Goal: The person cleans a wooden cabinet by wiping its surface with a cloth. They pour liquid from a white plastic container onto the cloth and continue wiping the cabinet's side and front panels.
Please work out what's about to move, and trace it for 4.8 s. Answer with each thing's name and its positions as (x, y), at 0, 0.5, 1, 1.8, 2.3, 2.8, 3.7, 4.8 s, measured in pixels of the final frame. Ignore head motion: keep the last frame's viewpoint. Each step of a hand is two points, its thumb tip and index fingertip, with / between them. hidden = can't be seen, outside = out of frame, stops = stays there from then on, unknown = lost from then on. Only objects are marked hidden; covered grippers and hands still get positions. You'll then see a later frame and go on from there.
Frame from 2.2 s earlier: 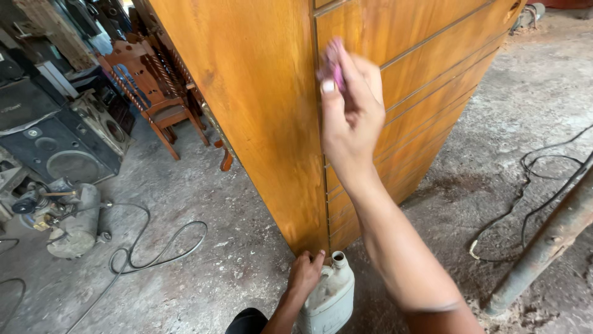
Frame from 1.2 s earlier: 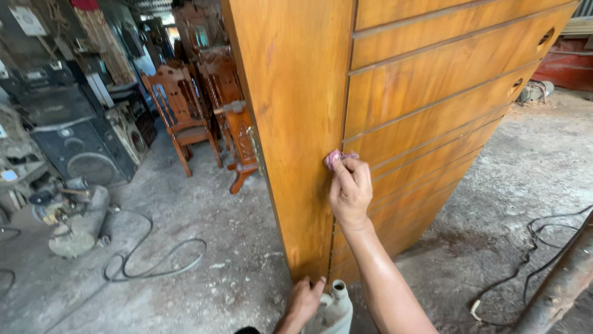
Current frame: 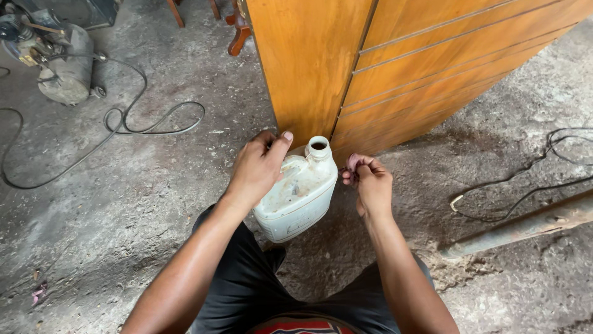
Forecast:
small pink cloth: (350, 171) (346, 80) (334, 110) (338, 95) (342, 82) (337, 98) (347, 72) (317, 143)
white plastic jug: (296, 193) (291, 203) (289, 195) (297, 194) (295, 197) (297, 196) (298, 196) (278, 195)
left hand: (287, 134)/(285, 150) (283, 157)/(277, 171) (282, 158)/(274, 168) (291, 155)/(283, 167) (291, 156)/(283, 166) (294, 154)/(287, 166) (291, 155)/(285, 168) (258, 158)/(256, 171)
right hand: (360, 162)/(353, 156) (346, 97)/(351, 89) (332, 118)/(332, 116) (337, 100)/(341, 99) (346, 76)/(350, 69) (342, 92)/(345, 90) (345, 76)/(349, 74) (319, 139)/(319, 140)

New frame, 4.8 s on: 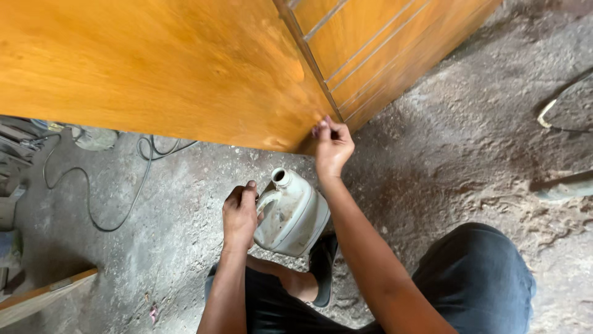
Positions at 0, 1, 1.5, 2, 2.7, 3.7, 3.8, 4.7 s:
small pink cloth: (320, 128) (291, 149) (270, 142) (273, 125) (284, 107) (226, 21) (246, 77) (318, 123)
white plastic jug: (291, 215) (278, 227) (281, 223) (300, 231) (311, 233) (303, 220) stops
left hand: (250, 183)/(257, 196) (238, 189)/(245, 201) (244, 189)/(250, 201) (267, 184)/(267, 195) (285, 184)/(284, 190) (278, 175)/(278, 183) stops
right hand: (321, 121)/(320, 123) (285, 142)/(287, 145) (270, 139)/(273, 135) (265, 110)/(258, 109) (285, 97)/(276, 96) (235, 36)/(228, 43) (238, 33)/(227, 37) (317, 110)/(316, 106)

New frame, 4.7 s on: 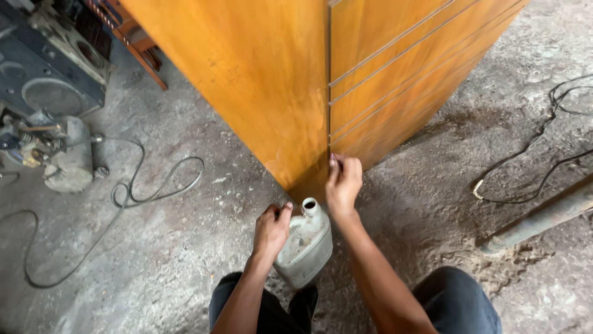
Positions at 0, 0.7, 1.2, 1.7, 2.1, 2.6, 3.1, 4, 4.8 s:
small pink cloth: (334, 160) (325, 161) (327, 119) (326, 126) (327, 108) (331, 122) (323, 108) (307, 39) (330, 147)
white plastic jug: (304, 247) (299, 255) (306, 246) (309, 248) (312, 244) (307, 247) (310, 241) (315, 240) (308, 245)
left hand: (288, 203)/(283, 214) (288, 207)/(285, 221) (288, 206)/(285, 221) (293, 205)/(288, 222) (295, 208)/(289, 223) (299, 201)/(294, 218) (296, 199)/(292, 216) (302, 202)/(296, 214) (295, 203)/(289, 218)
right hand: (333, 152)/(334, 148) (326, 159)/(327, 156) (329, 125)/(332, 126) (329, 122)/(333, 122) (328, 122)/(332, 122) (328, 129)/(336, 120) (330, 113)/(334, 108) (321, 67)/(323, 58) (330, 137)/(332, 136)

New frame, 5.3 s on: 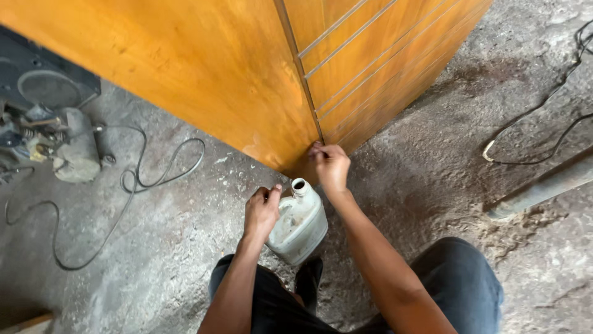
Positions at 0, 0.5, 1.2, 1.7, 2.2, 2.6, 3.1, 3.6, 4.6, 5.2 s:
small pink cloth: (316, 150) (188, 35) hidden hidden outside outside (319, 9) hidden outside hidden
white plastic jug: (297, 225) (272, 245) (175, 232) hidden hidden hidden hidden hidden outside outside
left hand: (278, 189)/(275, 204) (239, 204)/(241, 216) (120, 184)/(134, 199) unknown
right hand: (318, 144)/(317, 143) (198, 23)/(193, 12) unknown

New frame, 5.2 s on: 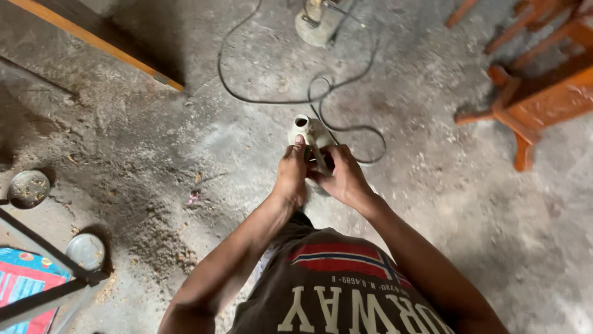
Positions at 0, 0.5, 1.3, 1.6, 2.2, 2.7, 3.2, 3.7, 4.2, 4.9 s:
white plastic jug: (310, 144) (281, 18) outside outside outside outside outside outside outside outside
green screw cap: hidden (264, 3) outside outside outside outside outside outside outside hidden
left hand: (299, 138)/(312, 141) outside outside outside outside outside outside outside outside outside
right hand: (312, 168)/(323, 154) outside outside outside outside outside outside outside outside outside

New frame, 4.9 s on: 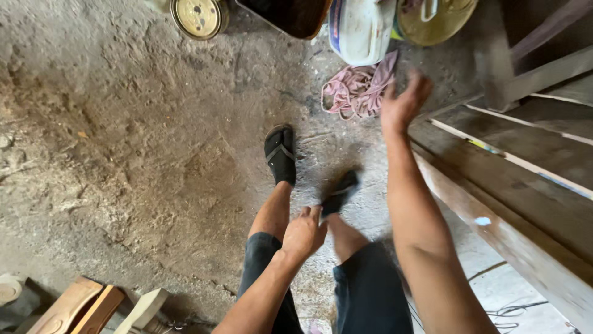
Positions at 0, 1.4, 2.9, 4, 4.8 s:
left hand: (327, 223)/(320, 209) outside outside outside unknown
right hand: (393, 76)/(418, 62) outside outside outside outside

